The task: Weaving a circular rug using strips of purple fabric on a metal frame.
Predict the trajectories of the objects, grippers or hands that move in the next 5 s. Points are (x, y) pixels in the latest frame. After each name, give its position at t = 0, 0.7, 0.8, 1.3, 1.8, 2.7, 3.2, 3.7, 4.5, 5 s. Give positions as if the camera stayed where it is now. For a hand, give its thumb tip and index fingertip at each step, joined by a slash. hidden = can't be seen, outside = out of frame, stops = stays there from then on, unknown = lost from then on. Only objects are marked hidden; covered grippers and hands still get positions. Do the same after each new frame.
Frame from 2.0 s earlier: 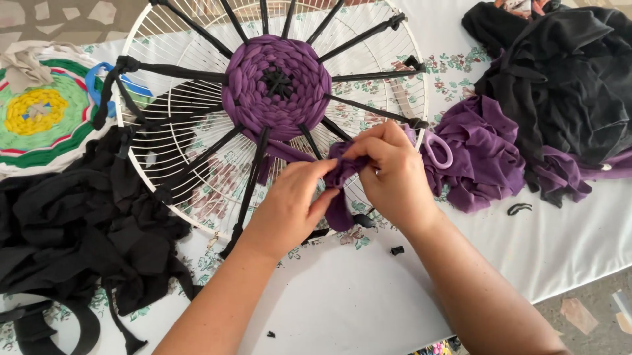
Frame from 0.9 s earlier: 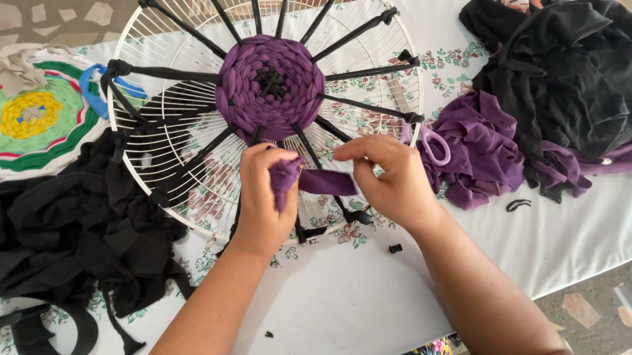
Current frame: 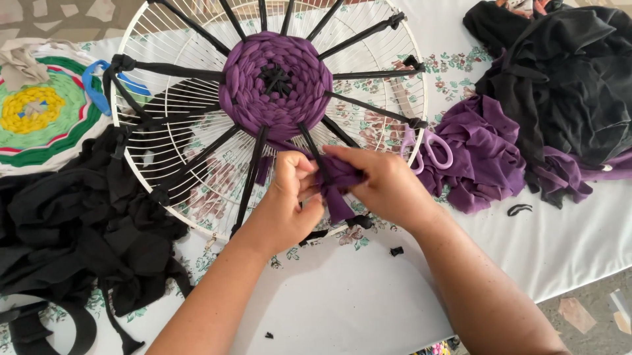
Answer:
white wire frame with black spokes and purple weaving: (274, 85) (269, 86) (271, 84) (277, 87) (304, 92) (308, 100) (308, 100) (308, 100) (308, 100) (284, 95)
long purple fabric strip: (339, 177) (370, 162) (366, 159) (388, 137) (384, 149) (308, 210) (336, 200) (349, 191) (341, 192) (314, 204)
left hand: (318, 199)/(309, 169) (344, 200)/(330, 182) (344, 200)/(330, 185) (327, 200)/(298, 209) (241, 196)/(258, 162) (296, 222)/(304, 206) (330, 218)/(335, 200) (336, 216)/(334, 201) (314, 219)/(329, 168) (309, 210)/(318, 190)
right hand: (345, 183)/(327, 144) (358, 171)/(356, 141) (353, 170)/(350, 142) (403, 136)/(374, 116) (400, 155)/(364, 120) (361, 186)/(350, 175) (357, 204)/(341, 183) (350, 199)/(336, 176) (349, 199)/(343, 182) (343, 202)/(328, 170)

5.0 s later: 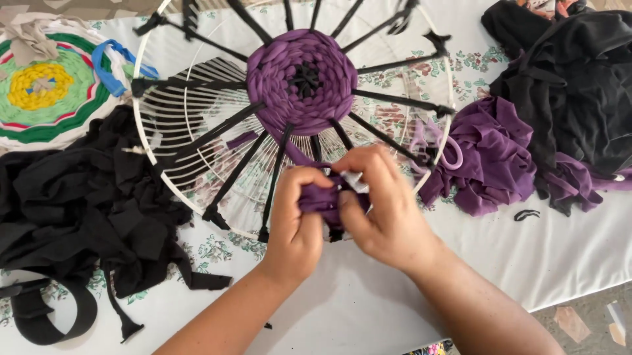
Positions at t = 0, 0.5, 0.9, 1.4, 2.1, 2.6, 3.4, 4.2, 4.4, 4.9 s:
white wire frame with black spokes and purple weaving: (300, 85) (301, 87) (301, 87) (286, 95) (270, 96) (270, 96) (266, 98) (255, 102) (251, 123) (246, 125)
long purple fabric strip: (324, 197) (334, 190) (346, 196) (371, 161) (334, 188) (353, 210) (368, 167) (326, 199) (345, 185) (323, 200)
left hand: (317, 204)/(329, 183) (330, 201)/(308, 169) (328, 209)/(311, 157) (316, 211)/(314, 205) (337, 208)/(329, 167) (337, 236)/(338, 225) (353, 244)/(359, 238) (356, 280)/(361, 275) (302, 208)/(294, 205) (331, 217)/(330, 173)
right hand: (352, 197)/(341, 164) (345, 208)/(325, 169) (337, 205)/(327, 190) (367, 168)/(379, 144) (348, 201)/(336, 153) (348, 199)/(335, 152) (374, 157)/(382, 141) (334, 211)/(322, 192) (361, 190)/(351, 155) (336, 195)/(328, 180)

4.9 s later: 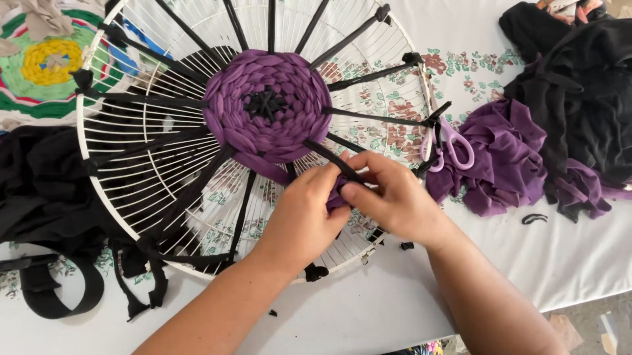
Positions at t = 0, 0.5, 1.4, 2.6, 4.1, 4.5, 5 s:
white wire frame with black spokes and purple weaving: (265, 110) (262, 109) (271, 96) (288, 90) (318, 91) (327, 90) (337, 98)
long purple fabric strip: (338, 191) (352, 206) (413, 135) (371, 133) (343, 197) (321, 210) (369, 172)
left hand: (345, 208)/(347, 164) (351, 211)/(353, 186) (328, 251)/(340, 225) (324, 255)/(345, 227) (316, 229)/(292, 237) (311, 224)/(280, 217) (265, 173)/(240, 172)
right hand: (350, 186)/(343, 171) (351, 193)/(330, 155) (417, 132)/(417, 106) (370, 175)/(352, 145) (369, 173)/(357, 160) (340, 222)/(319, 187) (386, 174)/(377, 158)

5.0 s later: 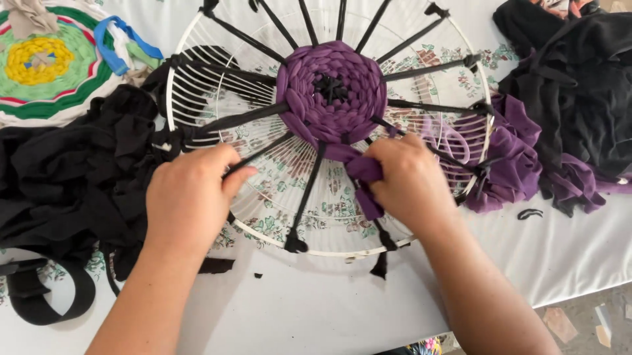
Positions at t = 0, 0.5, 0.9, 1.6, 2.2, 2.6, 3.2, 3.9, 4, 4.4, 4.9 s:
white wire frame with black spokes and purple weaving: (330, 97) (321, 88) (331, 88) (330, 100) (333, 112) (323, 98) (323, 98) (323, 92) (322, 87) (313, 86) (317, 86)
long purple fabric strip: (363, 172) (317, 175) (322, 181) (402, 170) (343, 196) (343, 187) (330, 180) (352, 168) (353, 172) (365, 172) (360, 159)
left hand: (258, 173)/(233, 173) (330, 222)/(326, 205) (321, 231)/(336, 209) (250, 194)/(255, 184) (293, 235)/(295, 221) (283, 218)/(291, 201) (329, 232)/(308, 236) (348, 201)/(349, 182) (338, 206)/(351, 184) (236, 170)/(269, 156) (287, 169)/(294, 145)
right hand: (381, 173)/(371, 157) (366, 201)/(333, 176) (334, 209)/(320, 155) (423, 155)/(406, 153) (357, 217)/(340, 182) (361, 197)/(340, 167) (344, 193)/(326, 153) (380, 184)/(368, 149) (360, 200)/(356, 148) (375, 161)/(377, 144) (391, 157)/(370, 131)

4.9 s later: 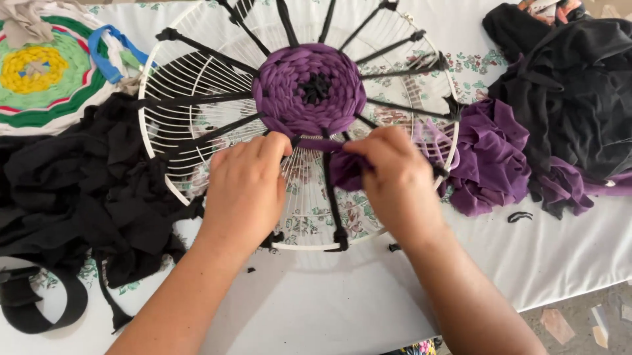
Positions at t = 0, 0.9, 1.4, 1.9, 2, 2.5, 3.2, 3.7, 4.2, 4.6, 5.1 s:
white wire frame with black spokes and purple weaving: (307, 95) (320, 99) (320, 107) (320, 112) (322, 111) (322, 111) (315, 104) (316, 113) (310, 110) (310, 110) (313, 116)
long purple fabric strip: (350, 166) (348, 173) (364, 193) (345, 186) (343, 192) (338, 198) (395, 170) (319, 201) (317, 215) (301, 214) (302, 216)
left hand: (279, 175)/(285, 152) (290, 207)/(325, 195) (302, 183)/(275, 164) (311, 182)/(289, 174) (326, 199)/(316, 188) (323, 218)/(324, 219) (256, 164)/(250, 166) (309, 190)/(277, 167) (306, 228)/(318, 173) (277, 174)/(291, 157) (265, 105)/(260, 111)
right hand: (381, 163)/(360, 139) (368, 189)/(354, 164) (378, 196)/(368, 188) (350, 187)/(338, 172) (340, 193)/(344, 168) (395, 180)/(377, 169) (425, 152)/(418, 141) (320, 213)/(324, 167) (319, 221)/(317, 181) (328, 216)/(311, 174) (326, 217)/(304, 179)

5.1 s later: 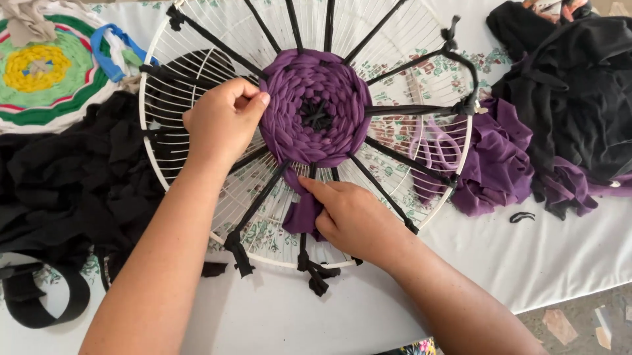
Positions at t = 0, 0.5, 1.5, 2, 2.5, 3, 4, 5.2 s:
white wire frame with black spokes and purple weaving: (313, 112) (312, 112) (310, 112) (314, 111) (317, 112) (313, 105) (313, 110) (281, 116)
long purple fabric strip: (302, 213) (310, 208) (312, 222) (341, 203) (350, 184) (366, 171) (346, 188) (361, 179)
left hand: (265, 102)/(260, 108) (254, 108)/(239, 78) (280, 151)/(267, 168) (314, 222)/(314, 221) (335, 221)/(338, 209) (289, 204)/(296, 180) (340, 213)/(340, 165) (306, 214)/(281, 191)
right hand: (327, 214)/(304, 176) (335, 206)/(319, 164) (334, 209)/(331, 210) (341, 208)/(333, 164) (359, 203)/(348, 166) (383, 170)/(373, 156) (351, 188)/(354, 158) (370, 184)/(355, 161)

